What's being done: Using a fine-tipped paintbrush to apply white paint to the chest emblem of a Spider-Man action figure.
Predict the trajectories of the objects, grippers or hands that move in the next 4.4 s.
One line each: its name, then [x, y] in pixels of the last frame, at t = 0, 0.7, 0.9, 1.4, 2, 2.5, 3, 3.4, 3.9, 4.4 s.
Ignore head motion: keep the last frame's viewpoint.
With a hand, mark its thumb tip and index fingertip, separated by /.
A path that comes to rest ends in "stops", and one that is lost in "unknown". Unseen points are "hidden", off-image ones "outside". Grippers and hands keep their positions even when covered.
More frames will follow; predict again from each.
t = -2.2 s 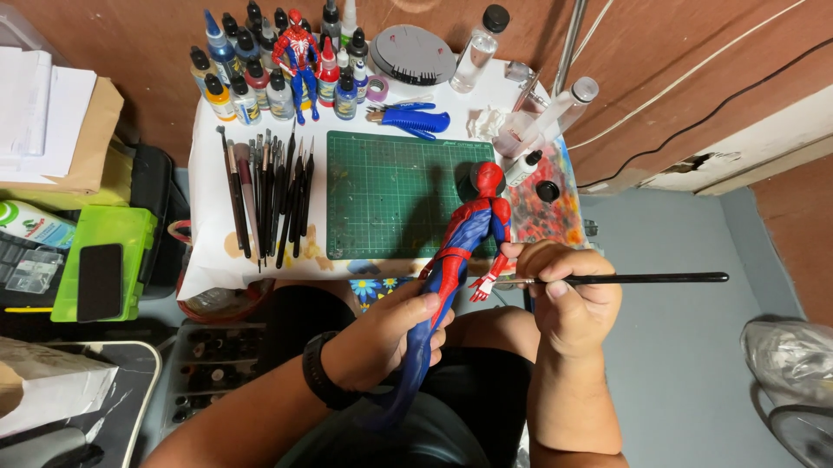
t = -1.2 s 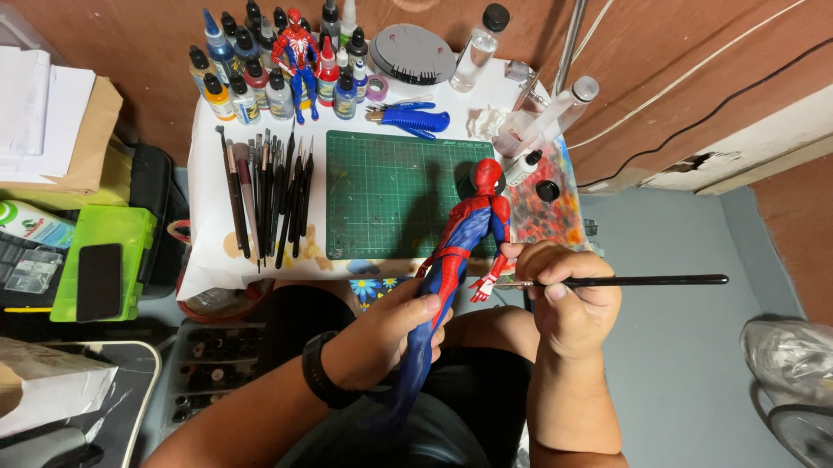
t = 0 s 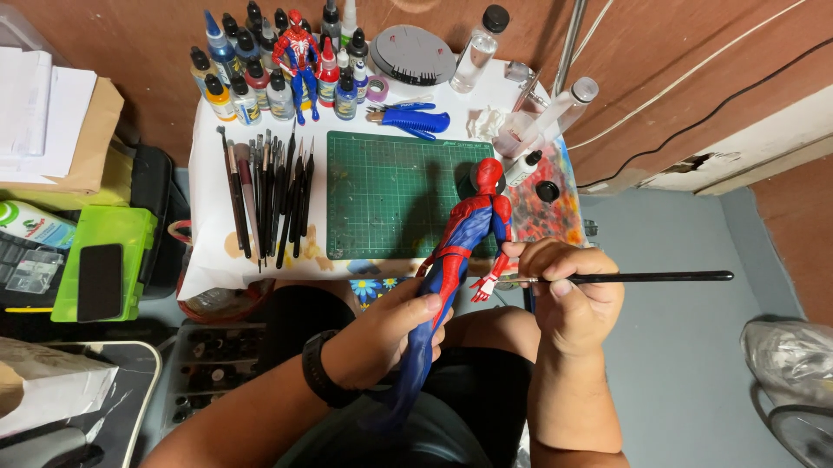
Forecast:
large Spider-Man action figure: [444, 276] [441, 273] [435, 264] [435, 261] [435, 259] [436, 243] [453, 244] [460, 262] [464, 269] [462, 268]
long black fine-tipped paintbrush: [616, 277] [610, 271] [614, 268] [620, 283] [624, 295] [622, 295] [625, 307] [630, 340] [620, 357] [623, 359]
left hand: [441, 304]/[438, 310] [439, 302]/[441, 306] [433, 298]/[438, 288] [434, 294]/[439, 289] [422, 267]/[453, 280] [420, 248]/[452, 258] [448, 259]/[470, 253] [462, 284]/[479, 286] [471, 295]/[476, 295] [469, 293]/[478, 290]
right hand: [555, 281]/[551, 278] [559, 280]/[553, 277] [578, 276]/[570, 274] [591, 288]/[582, 286] [589, 297]/[582, 290] [582, 289]/[579, 284] [586, 291]/[587, 279] [591, 309]/[593, 301] [573, 314]/[575, 310] [570, 314]/[570, 309]

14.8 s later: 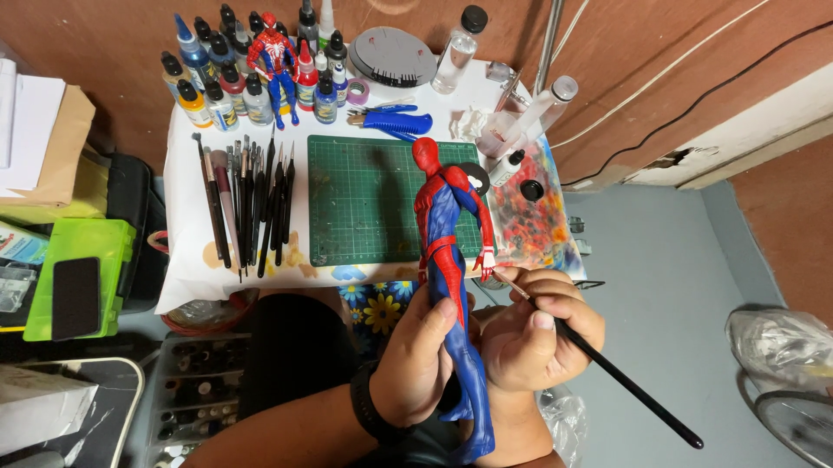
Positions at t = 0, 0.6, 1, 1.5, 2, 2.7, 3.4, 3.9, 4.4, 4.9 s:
large Spider-Man action figure: [445, 274] [445, 275] [445, 275] [446, 273] [446, 273] [404, 242] [372, 227] [375, 225] [398, 236] [431, 267]
long black fine-tipped paintbrush: [596, 356] [599, 357] [600, 356] [601, 356] [603, 354] [638, 322] [544, 197] [531, 194] [592, 258] [590, 340]
left hand: [449, 302]/[463, 291] [450, 302]/[463, 298] [449, 301]/[462, 297] [449, 301]/[462, 296] [450, 300]/[463, 296] [427, 289]/[410, 237] [393, 270]/[385, 233] [394, 268]/[389, 236] [398, 260]/[411, 251] [427, 283]/[449, 286]
right hand: [542, 313]/[543, 307] [545, 313]/[548, 307] [547, 313]/[553, 306] [548, 312]/[552, 306] [548, 311]/[554, 306] [600, 289]/[597, 284] [515, 193]/[513, 188] [506, 190]/[502, 190] [549, 236]/[556, 227] [543, 304]/[551, 295]

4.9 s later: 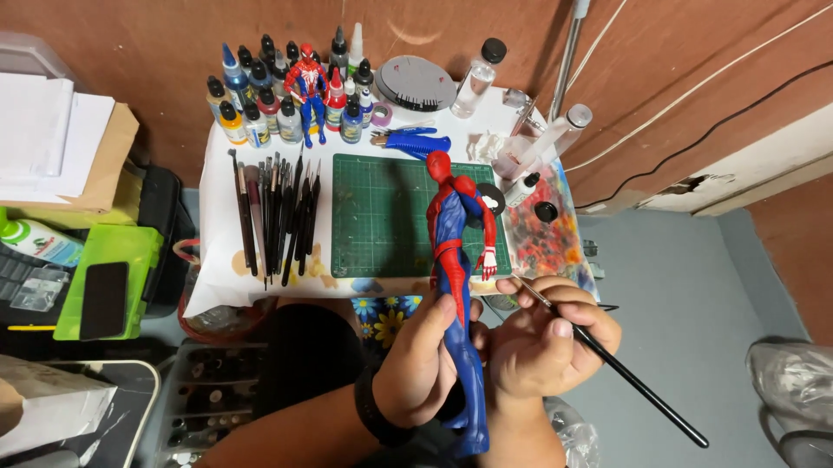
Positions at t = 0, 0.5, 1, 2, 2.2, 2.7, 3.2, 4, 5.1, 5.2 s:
left hand: [448, 297]/[468, 301] [443, 288]/[472, 304] [445, 288]/[480, 313] [452, 289]/[481, 307] [454, 288]/[482, 306] [455, 290]/[482, 304] [454, 291]/[483, 305] [451, 291]/[488, 317] stops
right hand: [562, 321]/[569, 313] [554, 311]/[561, 308] [549, 306]/[551, 300] [543, 299]/[540, 295] [543, 301]/[541, 295] [542, 299]/[541, 296] [546, 302]/[544, 297] [546, 307]/[545, 304] stops

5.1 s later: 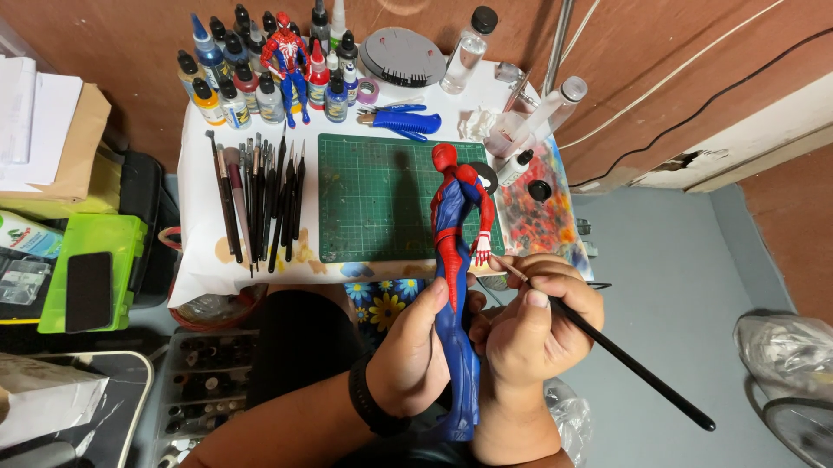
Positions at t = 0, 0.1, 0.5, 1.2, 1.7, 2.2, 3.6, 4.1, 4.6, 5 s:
large Spider-Man action figure: [450, 270] [450, 271] [451, 271] [412, 246] [413, 243] [416, 245] [444, 275] stops
long black fine-tipped paintbrush: [600, 341] [600, 340] [600, 340] [557, 200] [543, 192] [601, 238] [551, 357] stops
left hand: [444, 277]/[480, 300] [444, 277]/[480, 301] [444, 277]/[478, 300] [388, 256]/[437, 255] [392, 255]/[438, 252] [392, 254]/[441, 256] [428, 295]/[470, 327] stops
right hand: [539, 291]/[537, 287] [539, 291]/[537, 287] [538, 291]/[538, 287] [529, 195]/[531, 190] [513, 188]/[510, 187] [550, 219]/[556, 217] [512, 321]/[514, 319] stops

